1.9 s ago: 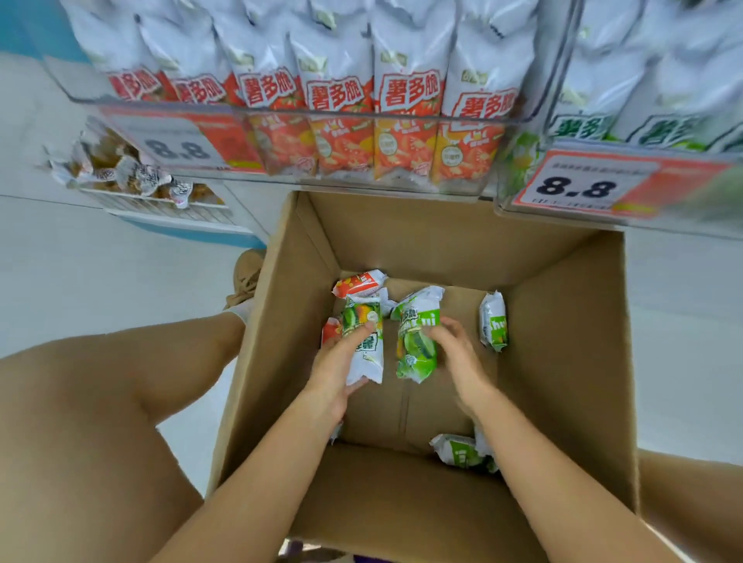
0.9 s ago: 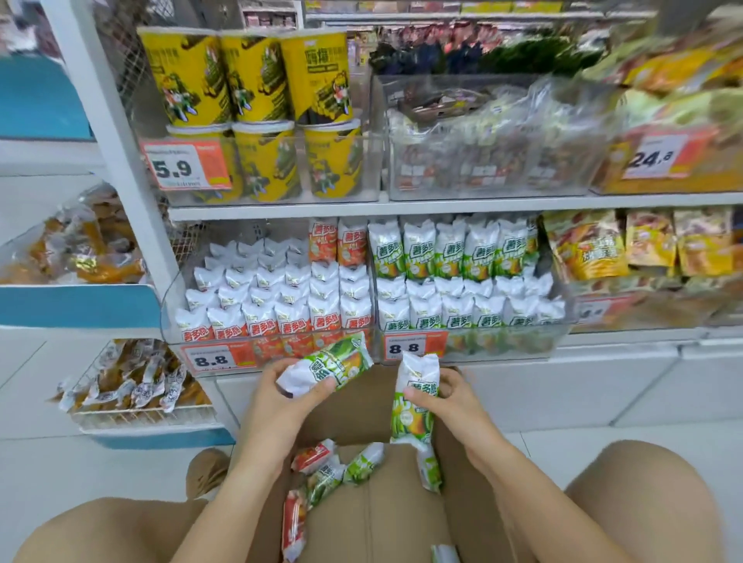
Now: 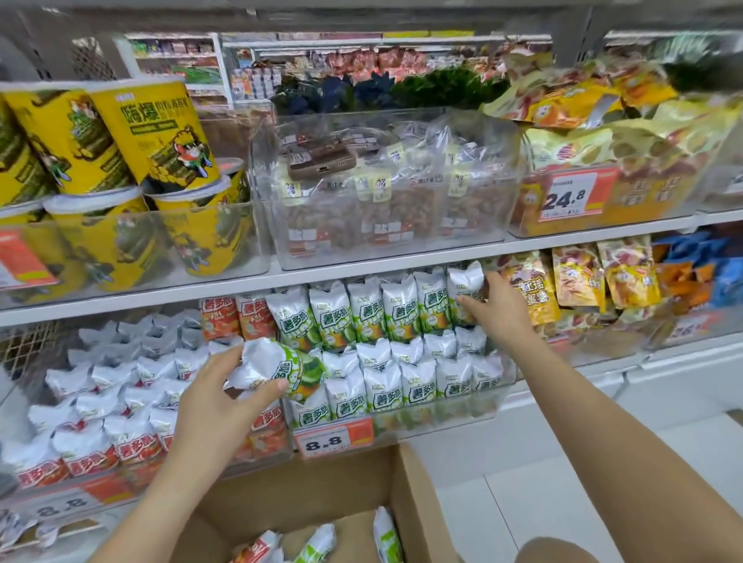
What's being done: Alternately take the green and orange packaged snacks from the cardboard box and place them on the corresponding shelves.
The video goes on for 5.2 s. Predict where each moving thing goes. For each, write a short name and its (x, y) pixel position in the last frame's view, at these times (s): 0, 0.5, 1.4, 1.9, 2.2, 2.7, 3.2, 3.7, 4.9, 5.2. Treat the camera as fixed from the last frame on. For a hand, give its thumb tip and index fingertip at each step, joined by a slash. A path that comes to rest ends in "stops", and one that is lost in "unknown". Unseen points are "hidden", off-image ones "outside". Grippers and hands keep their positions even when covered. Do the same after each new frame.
green and white snack packet: (276, 367) (289, 320) (301, 344) stops
left hand: (283, 382)/(249, 343) (301, 325)/(285, 291) (292, 344)/(266, 298) (236, 515)/(244, 479) outside outside outside outside outside outside
right hand: (456, 295)/(473, 280) (461, 323)/(485, 293) (388, 410)/(386, 375) (349, 505)/(337, 494) outside outside outside outside outside outside

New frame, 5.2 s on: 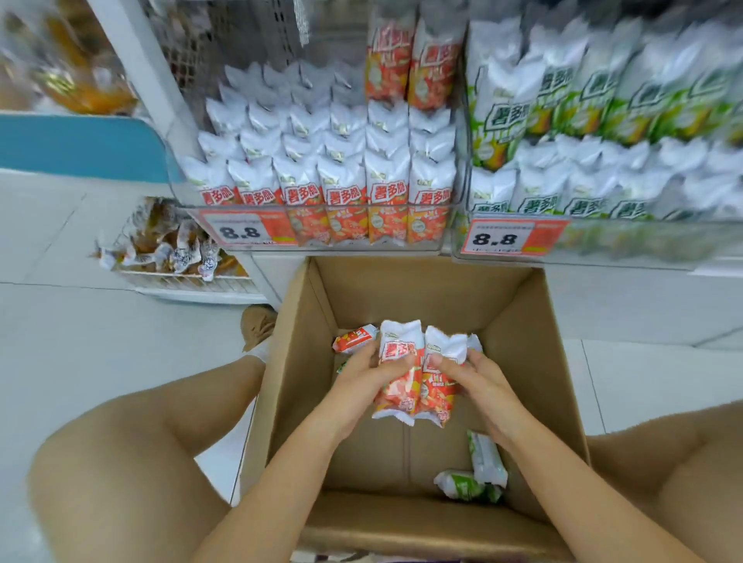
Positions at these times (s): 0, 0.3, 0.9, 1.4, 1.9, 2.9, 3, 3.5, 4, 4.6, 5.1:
orange and white snack packet: (439, 375) (438, 308) (456, 20) (430, 60) (436, 58) (439, 60) (438, 61) (438, 74) (435, 81) stops
orange and white snack packet: (398, 371) (380, 310) (345, 41) (382, 62) (387, 68) (393, 78) (392, 80) stops
green and white snack packet: (486, 459) (486, 459) (486, 459) (486, 459) (486, 459) (486, 459) (486, 459) (486, 459) (486, 459) (478, 437) (474, 443)
left hand: (417, 361)/(411, 346) (398, 314)/(380, 278) (373, 71)/(330, 21) (400, 71)/(367, 43) (396, 67)/(376, 51) (411, 103)/(389, 68) (412, 102)/(388, 83) (408, 84)/(389, 89) (342, 159)/(326, 125) (380, 415)/(385, 409) (387, 429)/(391, 424)
right hand: (426, 362)/(431, 351) (422, 301)/(434, 279) (442, 62)/(469, 5) (431, 90)/(462, 47) (443, 129)/(448, 71) (438, 102)/(430, 42) (438, 102)/(432, 44) (458, 135)/(460, 83) (483, 175)/(475, 166) (478, 441)/(484, 430) (461, 463)/(466, 429)

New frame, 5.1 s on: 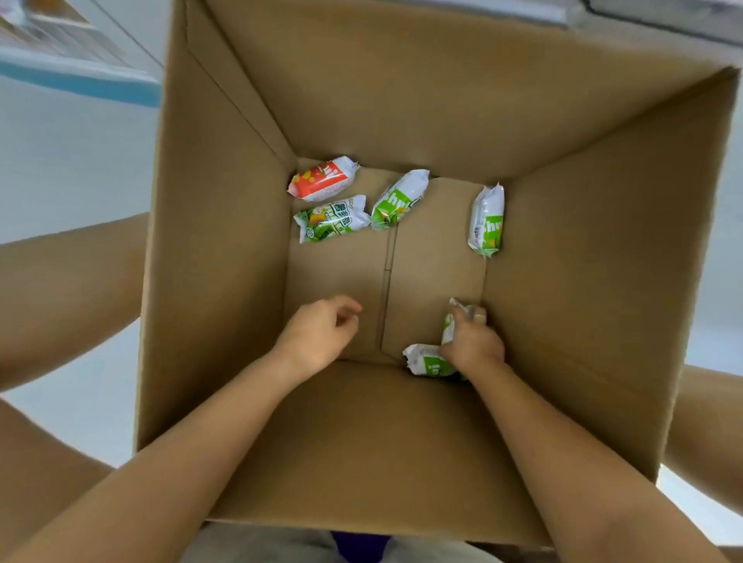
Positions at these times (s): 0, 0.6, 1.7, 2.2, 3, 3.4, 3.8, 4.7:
green and white snack packet: (457, 322) (335, 317) (363, 337) hidden hidden hidden hidden hidden
green and white snack packet: (430, 361) (424, 356) (449, 325) hidden hidden hidden hidden hidden
left hand: (354, 317)/(360, 308) (354, 333)/(331, 313) (419, 337)/(414, 291) unknown
right hand: (438, 344)/(452, 305) (431, 368)/(431, 344) (472, 261)/(445, 252) unknown

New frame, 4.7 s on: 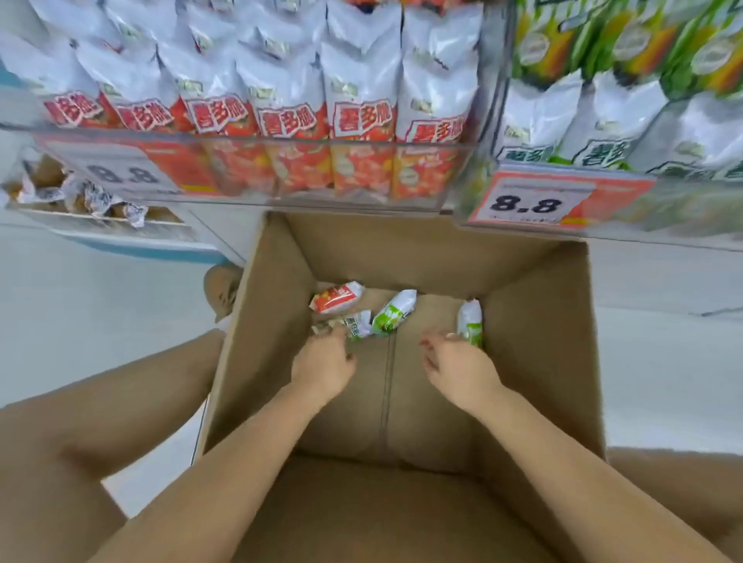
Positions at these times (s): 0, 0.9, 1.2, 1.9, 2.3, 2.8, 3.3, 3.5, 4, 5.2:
green and white snack packet: (348, 325) (350, 345) (349, 339) (355, 349) (402, 340) (739, 283) outside outside outside outside
green and white snack packet: (394, 311) (397, 343) (404, 359) (409, 360) (510, 377) outside outside outside outside outside
left hand: (349, 351)/(347, 325) (347, 371)/(330, 351) (361, 354)/(334, 347) (384, 359)/(381, 349) (450, 369)/(440, 335) outside outside unknown
right hand: (424, 356)/(417, 338) (416, 343)/(407, 327) (400, 365)/(412, 352) (394, 380)/(397, 359) (482, 416)/(520, 328) outside outside outside outside outside

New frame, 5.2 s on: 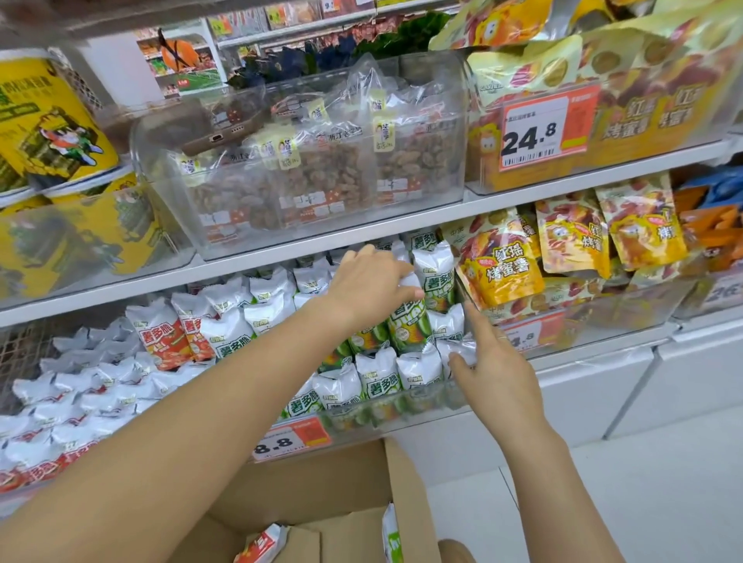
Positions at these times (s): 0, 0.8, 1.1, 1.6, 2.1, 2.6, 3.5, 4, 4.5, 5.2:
orange and white snack packet: (262, 546) (262, 546) (262, 546) (262, 546) (262, 546) (272, 556) outside outside outside (192, 344)
green and white snack packet: (392, 535) (392, 535) (392, 535) (392, 535) (384, 531) outside outside outside outside (421, 426)
left hand: (425, 288)/(408, 278) (397, 347)/(386, 287) (239, 553)/(251, 502) outside outside outside/(253, 551) outside outside outside (208, 349)/(175, 341)
right hand: (451, 350)/(465, 298) (449, 351)/(441, 332) (331, 500)/(325, 499) outside outside/(371, 533) outside outside outside outside/(221, 559) (392, 446)/(417, 398)

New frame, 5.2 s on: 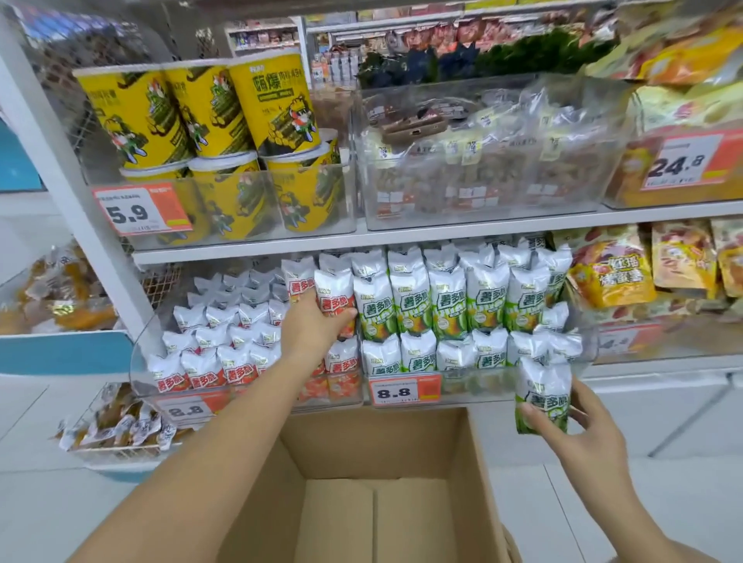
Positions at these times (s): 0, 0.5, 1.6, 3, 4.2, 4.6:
green and white snack packet: (543, 395) (601, 283) (564, 299) stops
clear plastic bin of orange snacks: (246, 351) (246, 351) (246, 351) (258, 350) (251, 330) (251, 330)
left hand: (354, 305)/(320, 295) (347, 327)/(310, 305) (332, 355)/(304, 324) (186, 434)/(187, 408) (324, 370)/(331, 362) (400, 413)/(406, 386)
right hand: (520, 405)/(546, 370) (580, 287)/(626, 276) (577, 367)/(610, 349) (330, 380)/(320, 369) (427, 365)/(431, 358) (545, 397)/(547, 374)

